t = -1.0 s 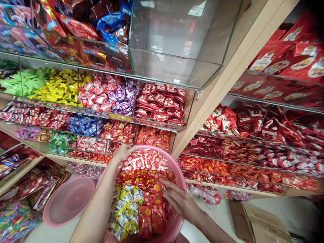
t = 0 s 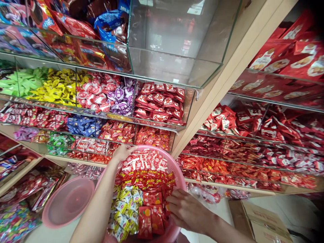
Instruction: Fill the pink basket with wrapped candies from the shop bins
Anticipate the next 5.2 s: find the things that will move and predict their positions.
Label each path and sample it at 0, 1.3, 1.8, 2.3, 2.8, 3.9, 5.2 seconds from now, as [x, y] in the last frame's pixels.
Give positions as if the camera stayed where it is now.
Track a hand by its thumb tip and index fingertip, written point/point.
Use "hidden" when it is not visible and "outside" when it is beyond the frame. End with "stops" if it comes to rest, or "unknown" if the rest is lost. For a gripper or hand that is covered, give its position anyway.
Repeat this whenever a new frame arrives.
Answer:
red candy packet: hidden hidden hidden hidden hidden [146, 207] [146, 214]
right hand: [171, 215]/[173, 214] [165, 207]/[167, 198] [169, 216]/[169, 210] [164, 201]/[163, 196] [161, 145]/[159, 137] [151, 207]/[152, 204] [160, 143]/[159, 137]

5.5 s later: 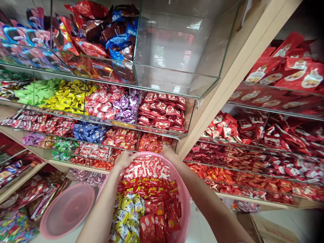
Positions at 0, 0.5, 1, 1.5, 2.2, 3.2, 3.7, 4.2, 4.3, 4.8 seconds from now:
red candy packet: hidden hidden [160, 148] [157, 199] [160, 229] stops
red candy packet: hidden hidden hidden hidden hidden [160, 147] [162, 145] [172, 192] [172, 199] [171, 206]
right hand: [162, 153]/[164, 144] [163, 154]/[163, 144] [167, 149]/[161, 145] [159, 201]/[155, 193] [169, 232]/[163, 223] [160, 150]/[163, 145] [162, 149]/[163, 142] [174, 199]/[173, 196] [175, 207]/[177, 206] [175, 216]/[169, 196]

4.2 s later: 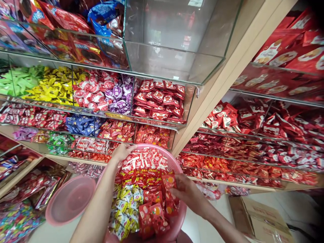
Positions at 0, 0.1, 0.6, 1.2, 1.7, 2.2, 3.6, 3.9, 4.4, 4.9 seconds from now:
red candy packet: [169, 182] [169, 189] [168, 194] [168, 199] [168, 198] [169, 197] [169, 197] [169, 197] hidden hidden
red candy packet: hidden hidden hidden hidden hidden [142, 135] [145, 218] [145, 220] [143, 222] [140, 223]
right hand: [171, 189]/[170, 185] [173, 196]/[174, 195] [173, 204]/[166, 186] [173, 210]/[169, 188] [149, 147]/[150, 144] [143, 133]/[142, 134] [154, 238]/[149, 231] [149, 240]/[147, 232] [141, 240]/[137, 208] outside/[138, 212]

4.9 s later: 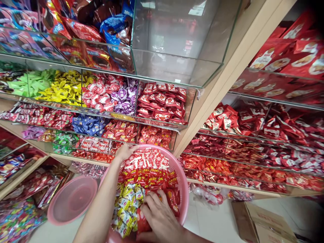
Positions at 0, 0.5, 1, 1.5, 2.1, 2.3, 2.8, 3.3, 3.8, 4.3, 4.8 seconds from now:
red candy packet: [142, 220] [141, 216] [140, 213] [140, 216] [141, 219] [141, 219] [141, 219] [141, 219] [140, 219] [140, 216] [139, 213]
red candy packet: hidden hidden hidden [152, 135] [153, 192] [152, 192] [152, 192] [148, 195] [146, 199] [150, 198] [149, 197]
right hand: [134, 241]/[140, 210] [152, 143]/[152, 138] [153, 134]/[152, 129] [154, 137]/[154, 127] [161, 200]/[152, 183] [160, 197]/[152, 182] [156, 195]/[151, 182] [149, 196]/[147, 189] [143, 219]/[141, 190] [153, 142]/[150, 137] [149, 134]/[145, 132]

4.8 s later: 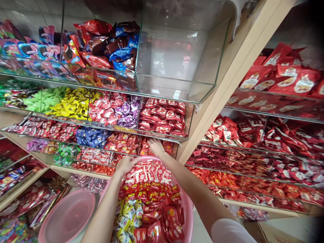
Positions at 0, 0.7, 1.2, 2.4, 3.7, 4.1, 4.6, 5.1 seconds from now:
red candy packet: [141, 236] [141, 242] [142, 242] stops
red candy packet: hidden [150, 155] [168, 210] [172, 223] [172, 225] stops
red candy packet: hidden hidden hidden hidden [160, 150] [166, 168] [161, 187] [155, 203]
right hand: [151, 146]/[147, 143] [156, 158]/[154, 156] [173, 206]/[168, 203] [168, 226]/[162, 215] [155, 149]/[161, 145] [165, 163]/[164, 161] [156, 184]/[161, 182] [151, 196]/[149, 198]

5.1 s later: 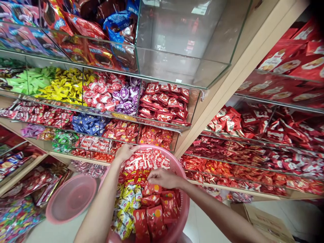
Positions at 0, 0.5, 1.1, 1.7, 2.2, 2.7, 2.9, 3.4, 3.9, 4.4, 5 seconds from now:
red candy packet: [169, 207] [170, 209] [169, 208] [169, 208] [169, 207] [168, 206] [168, 207] [168, 207] [169, 207] [169, 208] [170, 215]
red candy packet: hidden hidden hidden hidden hidden [160, 141] [161, 141] [162, 146] [165, 186] [166, 190] [168, 193]
right hand: [149, 182]/[148, 183] [149, 186]/[149, 191] [151, 182]/[151, 184] [152, 190]/[154, 191] [155, 153]/[157, 156] [159, 136]/[158, 137] [160, 136]/[159, 137] [162, 144]/[166, 148] [170, 191]/[168, 183] [175, 191]/[168, 192] [174, 198]/[167, 191]

